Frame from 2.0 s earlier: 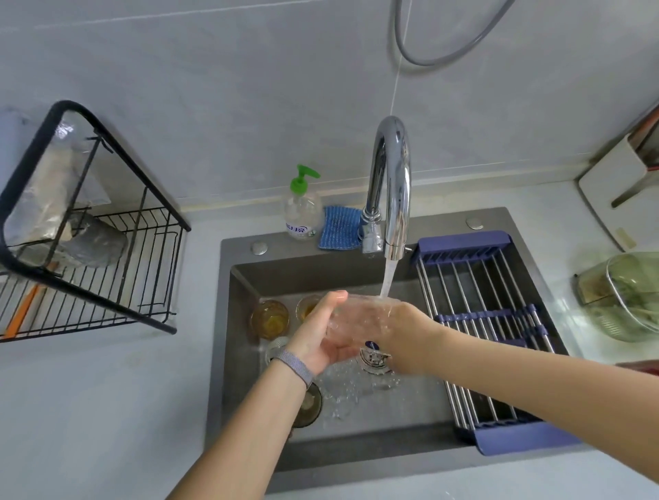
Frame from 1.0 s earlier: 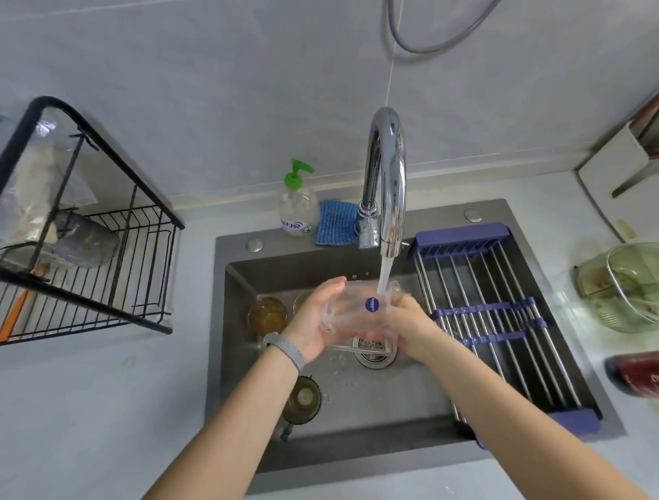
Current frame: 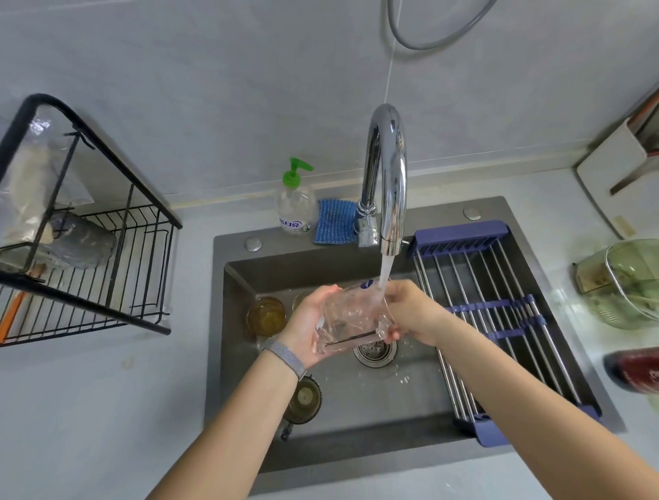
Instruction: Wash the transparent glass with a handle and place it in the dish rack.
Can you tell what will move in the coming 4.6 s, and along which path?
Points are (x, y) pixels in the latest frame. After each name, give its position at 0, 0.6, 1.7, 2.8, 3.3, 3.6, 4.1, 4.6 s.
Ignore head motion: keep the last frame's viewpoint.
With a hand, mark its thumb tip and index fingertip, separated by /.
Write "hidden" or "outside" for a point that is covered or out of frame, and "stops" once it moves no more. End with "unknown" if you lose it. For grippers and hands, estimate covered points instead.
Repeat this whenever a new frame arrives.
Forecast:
transparent glass mug with handle: (354, 316) (352, 320) (356, 315) (370, 320) (355, 313) (357, 316) (362, 324) (349, 317)
left hand: (341, 289)/(358, 299) (343, 295)/(355, 308) (330, 289)/(345, 293) (351, 290)/(360, 306) (340, 289)/(345, 296) (343, 289)/(356, 304) (353, 300)/(363, 318) (336, 291)/(339, 293)
right hand: (374, 311)/(358, 309) (377, 310)/(360, 312) (371, 329)/(355, 318) (398, 304)/(386, 319) (373, 313)/(363, 302) (374, 329)/(356, 313) (355, 311)/(355, 272) (371, 320)/(370, 328)

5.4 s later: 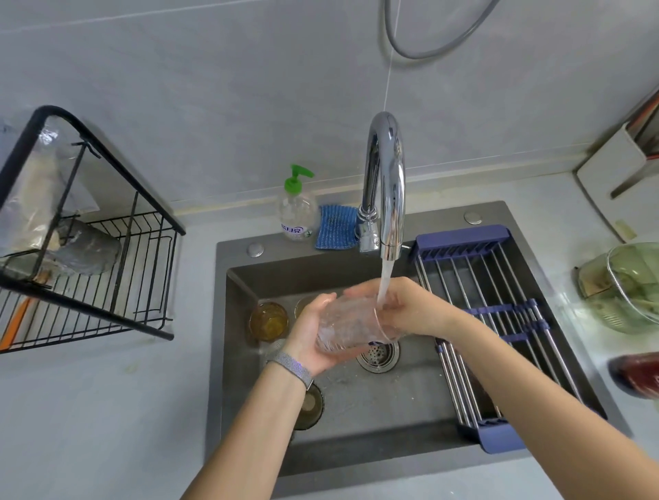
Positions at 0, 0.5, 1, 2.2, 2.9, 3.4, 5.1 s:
transparent glass mug with handle: (354, 324) (354, 316) (376, 310) (367, 318) (362, 318) (355, 317) (361, 315)
left hand: (340, 296)/(361, 305) (337, 293)/(358, 300) (360, 294)/(357, 296) (344, 279)/(363, 296) (355, 297)/(339, 321) (352, 292)/(334, 317) (355, 280)/(352, 289)
right hand: (374, 314)/(348, 304) (369, 298)/(363, 305) (381, 285)/(372, 295) (360, 269)/(350, 290) (398, 272)/(367, 292) (379, 289)/(347, 298) unknown

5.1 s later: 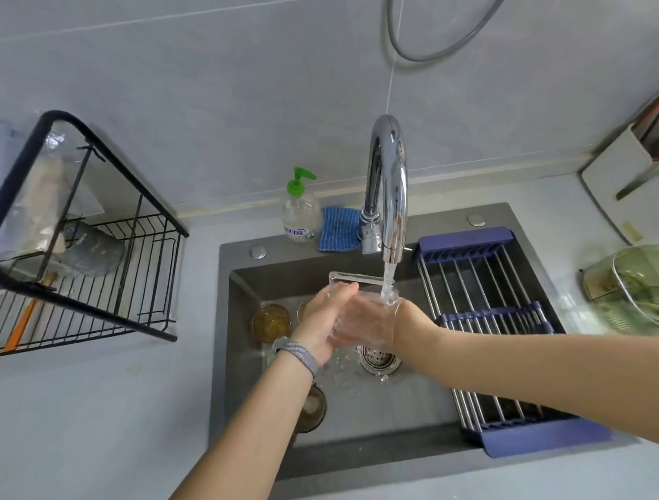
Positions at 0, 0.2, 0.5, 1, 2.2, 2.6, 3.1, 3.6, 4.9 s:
transparent glass mug with handle: (362, 318) (363, 316) (365, 320) (355, 321) (354, 322) (357, 320) (355, 313) (382, 311) (370, 318)
left hand: (357, 283)/(353, 291) (360, 282)/(357, 296) (355, 290)/(359, 303) (348, 293)/(357, 307) (337, 298)/(355, 308) (336, 297)/(354, 308) (335, 291)/(348, 298) (373, 324)/(350, 309) (385, 280)/(370, 278)

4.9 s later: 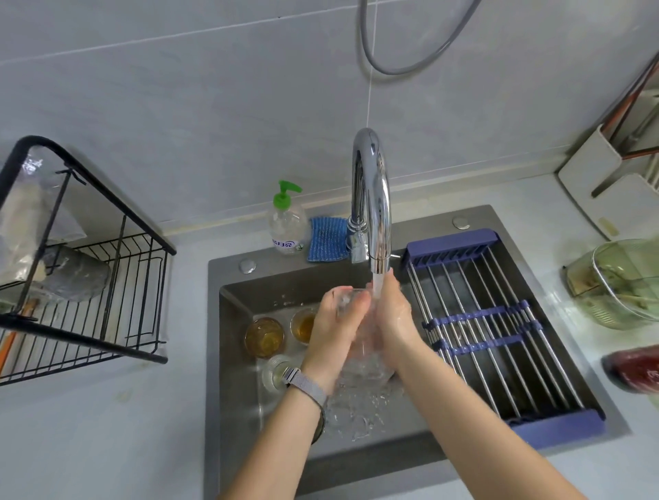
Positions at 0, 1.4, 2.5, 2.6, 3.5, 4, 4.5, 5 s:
transparent glass mug with handle: (362, 328) (364, 315) (354, 322) (359, 322) (365, 332) (354, 325) (346, 327) (378, 338)
left hand: (375, 290)/(360, 288) (365, 324)/(360, 290) (343, 303)/(339, 269) (347, 308)/(345, 277) (374, 363)/(371, 300) (357, 310)/(344, 299) (327, 298)/(341, 309) (351, 312)/(360, 316)
right hand: (386, 264)/(364, 284) (370, 281)/(342, 304) (373, 279)/(348, 295) (383, 281)/(355, 298) (369, 330)/(342, 308) (379, 295)/(369, 300) (368, 320)/(359, 324) (392, 300)/(370, 306)

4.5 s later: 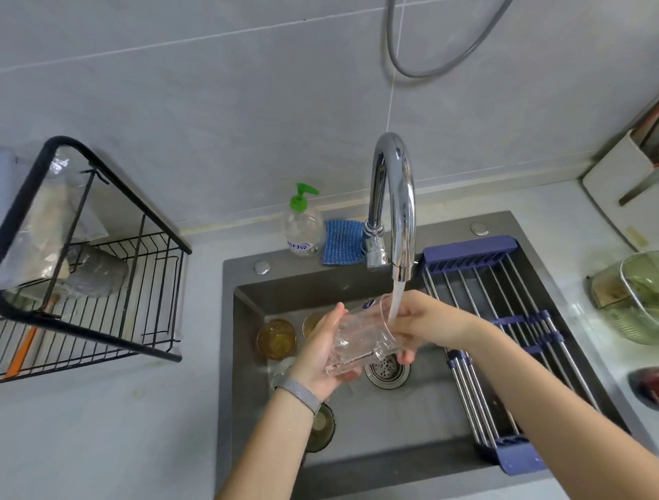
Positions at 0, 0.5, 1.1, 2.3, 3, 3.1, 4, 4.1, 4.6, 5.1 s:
transparent glass mug with handle: (362, 333) (395, 346) (349, 369) (398, 369) (460, 404) (462, 411) (438, 407) (415, 403) (227, 491) outside
left hand: (343, 303)/(356, 314) (368, 318)/(376, 323) (366, 360)/(349, 333) (414, 408)/(395, 335) (339, 397)/(346, 390) (340, 399)/(347, 390) (331, 458)/(336, 439) (324, 454)/(326, 437) (132, 470)/(134, 465) outside
right hand: (385, 327)/(376, 331) (409, 307)/(388, 313) (404, 276)/(393, 275) (419, 344)/(380, 355) (440, 376)/(470, 341) (435, 387)/(464, 341) (419, 377)/(442, 346) (417, 371)/(424, 358) (219, 458)/(259, 409) outside

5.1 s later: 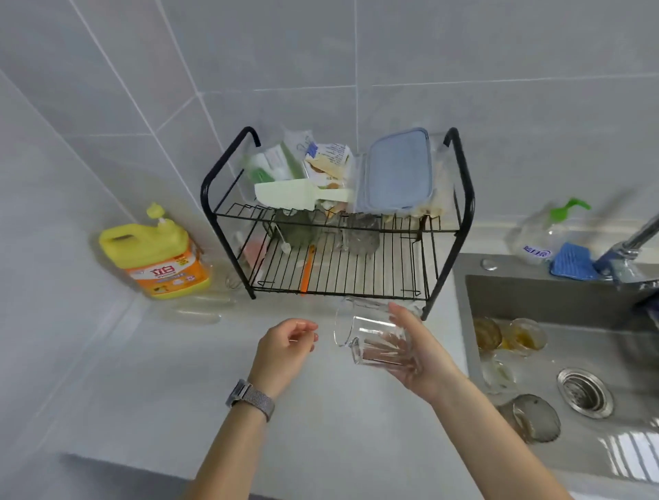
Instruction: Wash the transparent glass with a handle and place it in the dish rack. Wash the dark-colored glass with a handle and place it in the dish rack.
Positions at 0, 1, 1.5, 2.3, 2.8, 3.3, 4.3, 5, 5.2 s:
transparent glass mug with handle: (376, 330) (396, 257) (397, 246) (398, 228) stops
dark tinted glass mug with handle: (530, 419) (530, 419) (530, 419) (530, 419) (530, 419) (530, 419) (527, 419) outside outside
left hand: (308, 334)/(318, 328) (286, 311)/(294, 310) (280, 306)/(289, 304) (327, 323)/(335, 322) (523, 434)/(533, 415) (557, 424)/(559, 408) (577, 418)/(582, 405) outside outside
right hand: (384, 308)/(380, 319) (364, 236)/(395, 229) unknown

